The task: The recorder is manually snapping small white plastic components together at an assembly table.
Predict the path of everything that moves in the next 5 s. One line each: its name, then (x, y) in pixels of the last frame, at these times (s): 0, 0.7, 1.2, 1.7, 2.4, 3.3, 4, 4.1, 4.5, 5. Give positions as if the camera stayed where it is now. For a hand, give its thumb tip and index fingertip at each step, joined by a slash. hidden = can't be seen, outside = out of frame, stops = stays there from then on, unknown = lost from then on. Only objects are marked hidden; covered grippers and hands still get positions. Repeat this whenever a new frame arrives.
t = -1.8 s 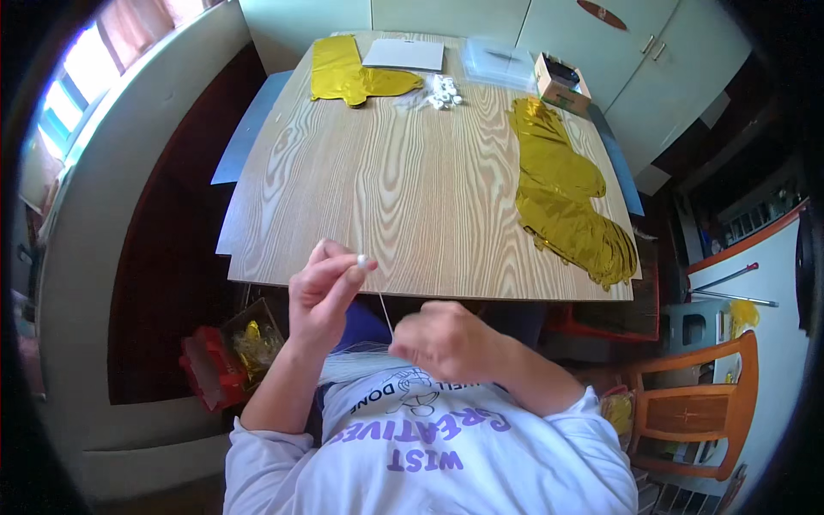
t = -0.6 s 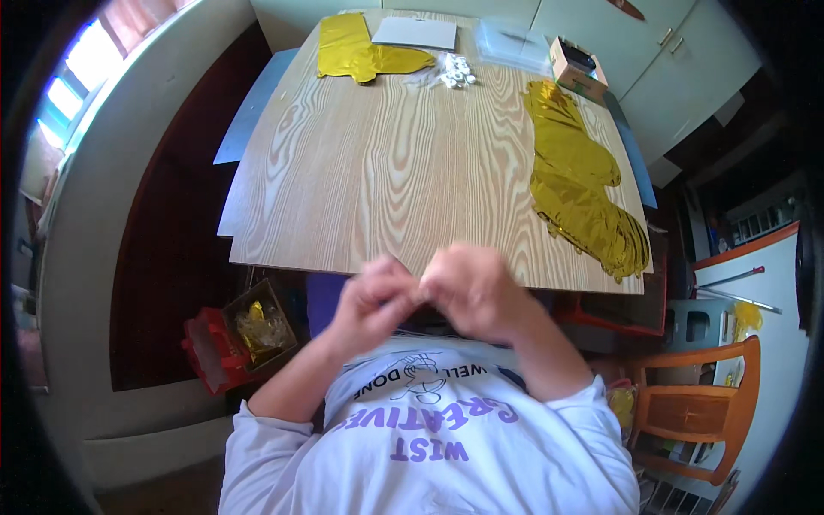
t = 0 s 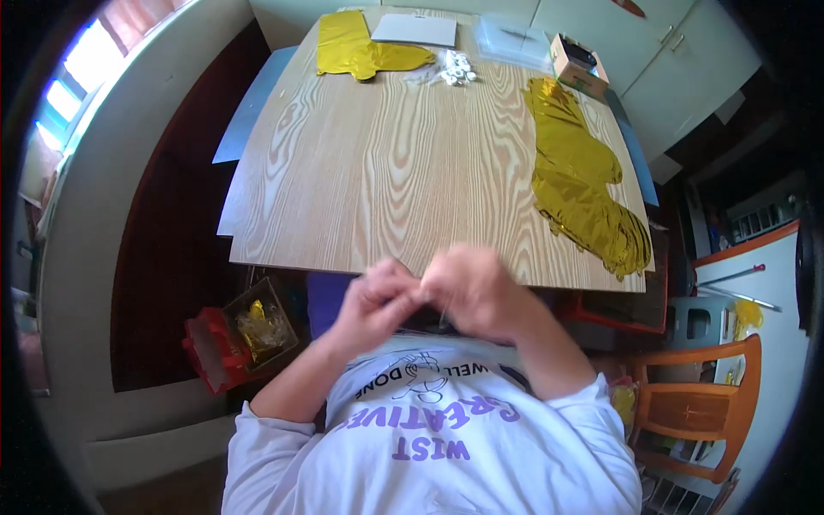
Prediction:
white ribbon coil: hidden (403, 274) (436, 293) (388, 260) (397, 257) (420, 278) (431, 279) (432, 281) (431, 290) (439, 306)
left hand: (420, 297)/(426, 296) (397, 278)/(412, 271) (421, 295)/(432, 296) (382, 267)/(400, 260) (385, 260)/(404, 254) (420, 283)/(424, 282) (425, 310)/(431, 285) (422, 308)/(427, 284) (429, 307)/(426, 295) (436, 311)/(439, 311)
right hand: (415, 296)/(432, 294) (413, 289)/(427, 289) (423, 258)/(439, 262) (399, 299)/(416, 299) (404, 249)/(410, 274) (430, 269)/(434, 302) (432, 297)/(445, 301) (436, 291)/(443, 303) (455, 304)/(446, 296) (451, 310)/(451, 299)

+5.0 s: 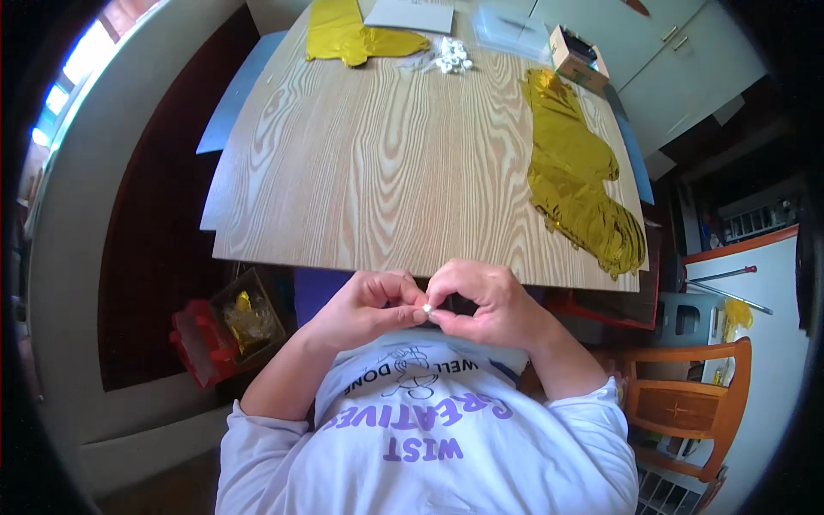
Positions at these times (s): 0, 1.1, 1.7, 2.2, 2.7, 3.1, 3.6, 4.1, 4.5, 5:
white ribbon coil: hidden hidden hidden hidden hidden hidden (352, 291) (404, 350) (379, 334) (415, 347)
left hand: (425, 313)/(427, 313) (349, 269)/(357, 242) (352, 325)/(350, 314) (355, 332)/(351, 321) (368, 323)/(365, 312) (350, 317)/(355, 310) (349, 290)/(352, 283) (395, 359)/(405, 358) (377, 351)/(383, 342) (391, 348)/(407, 345)
right hand: (440, 311)/(440, 301) (470, 70)/(469, 74) (414, 320)/(416, 318) (377, 324)/(384, 331) (373, 313)/(375, 311) (378, 326)/(361, 339) (377, 379)/(385, 373) (402, 296)/(407, 294) (398, 322)/(406, 321) (401, 281)/(417, 282)

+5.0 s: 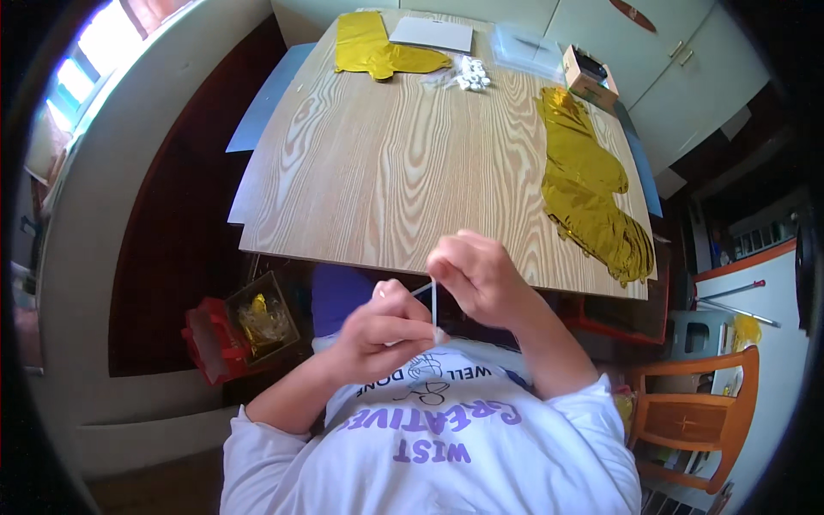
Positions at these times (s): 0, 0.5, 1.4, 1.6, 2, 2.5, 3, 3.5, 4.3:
white ribbon coil: (438, 335) (440, 332) (445, 326) (408, 262) (450, 313) (417, 265) (396, 253) (436, 297) (421, 254)
left hand: (414, 337)/(431, 333) (415, 311)/(424, 305) (424, 321)/(433, 312) (402, 277)/(409, 261) (438, 319)/(451, 314) (407, 276)/(415, 268) (396, 264)/(405, 252) (430, 308)/(439, 297) (414, 264)/(427, 256)
right hand: (429, 272)/(443, 274) (422, 322)/(436, 320) (431, 292)/(446, 294) (414, 339)/(427, 338) (434, 283)/(448, 287) (413, 325)/(428, 318) (419, 307)/(431, 307) (436, 262)/(446, 266) (409, 297)/(432, 296)

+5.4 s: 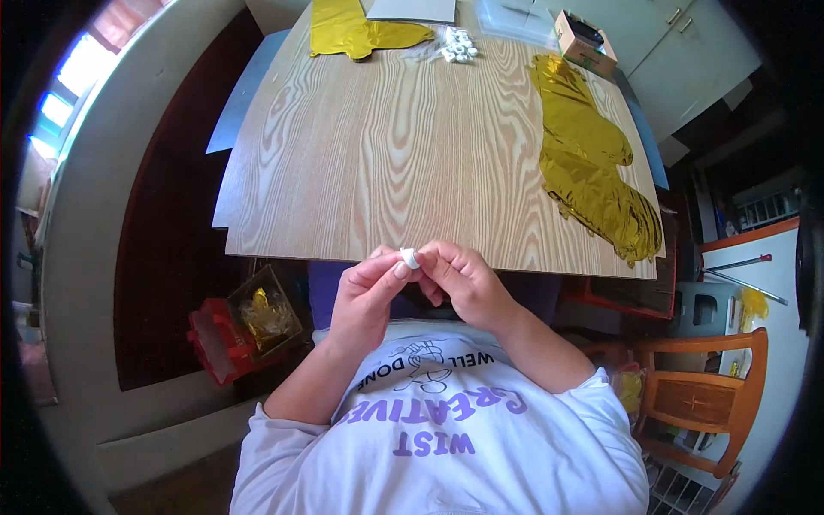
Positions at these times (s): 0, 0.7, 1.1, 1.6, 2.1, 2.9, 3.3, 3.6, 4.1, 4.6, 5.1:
white ribbon coil: (409, 259) (423, 271) (424, 286) (432, 281) (440, 200) hidden hidden hidden hidden hidden hidden
left hand: (407, 270)/(421, 258) (419, 297)/(424, 277) (426, 297)/(428, 293) (421, 281)/(434, 277) (360, 218)/(399, 208) (366, 310)/(373, 300) (379, 321)/(378, 315) (379, 330)/(379, 325) (388, 324)/(386, 317) (372, 336)/(374, 336) (383, 333)/(391, 327)
right hand: (424, 258)/(413, 279) (431, 282)/(452, 288) (442, 284)/(439, 262) (441, 287)/(438, 273) (447, 184)/(450, 183) (512, 104)/(514, 105) (432, 318)/(435, 315) (398, 330)/(405, 329) (393, 309)/(391, 306) (411, 322)/(411, 320) (411, 317)/(419, 313)

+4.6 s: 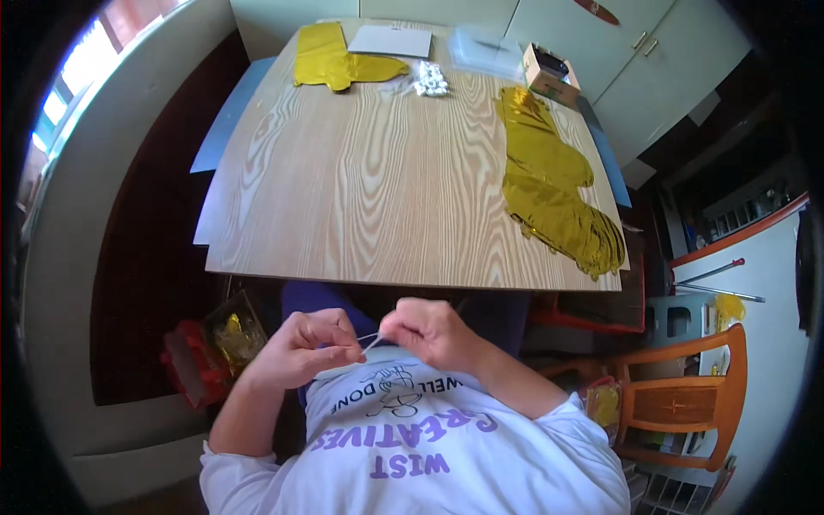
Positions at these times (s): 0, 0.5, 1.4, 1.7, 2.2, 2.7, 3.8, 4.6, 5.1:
white ribbon coil: (367, 348) (363, 332) (392, 336) (377, 315) (354, 282) (355, 296) (403, 329) (362, 265) (394, 302)
left hand: (349, 346)/(351, 346) (359, 340)/(366, 334) (378, 337)/(384, 331) (369, 321)/(377, 313) (361, 308)/(364, 299) (366, 314)/(370, 304) (378, 317)/(383, 315) (367, 287)/(372, 279) (389, 313)/(398, 306)
right hand: (385, 333)/(384, 333) (385, 326)/(393, 323) (389, 310)/(395, 307) (381, 325)/(388, 326) (378, 340)/(383, 337) (377, 320)/(388, 317) (388, 295)/(397, 295) (376, 329)/(388, 326) (383, 280)/(394, 293)

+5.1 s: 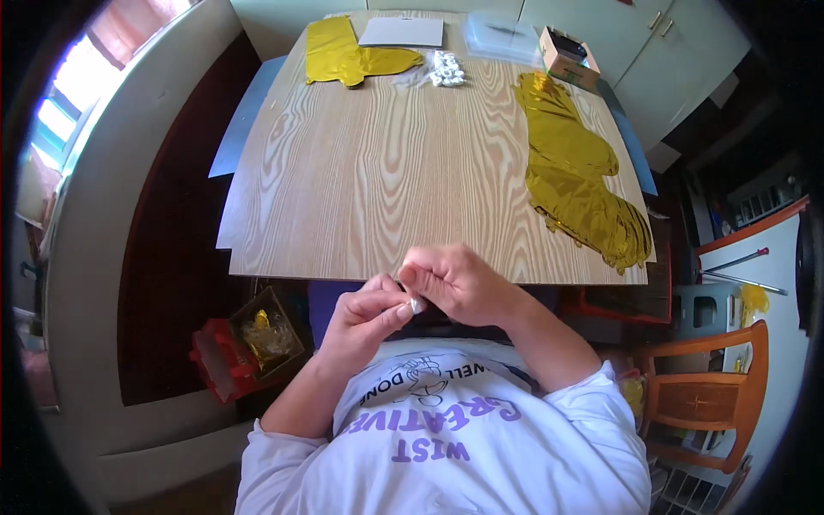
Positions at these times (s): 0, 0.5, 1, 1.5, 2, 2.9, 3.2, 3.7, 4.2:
white ribbon coil: (417, 305) (373, 277) (390, 279) (396, 290) (422, 296) (413, 288) (405, 283) (416, 289) (430, 318)
left hand: (412, 316)/(421, 308) (371, 290)/(381, 284) (391, 293)/(394, 283) (395, 297)/(404, 287) (405, 299)/(415, 290) (398, 296)/(413, 295) (392, 289)/(403, 284) (409, 297)/(420, 287) (423, 329)/(433, 321)
right hand: (405, 285)/(417, 297) (402, 330)/(413, 341) (403, 333)/(416, 333) (405, 302)/(417, 297) (409, 290)/(422, 291) (420, 289)/(420, 316) (427, 313)/(424, 297) (425, 305)/(433, 299) (435, 321)/(428, 306)

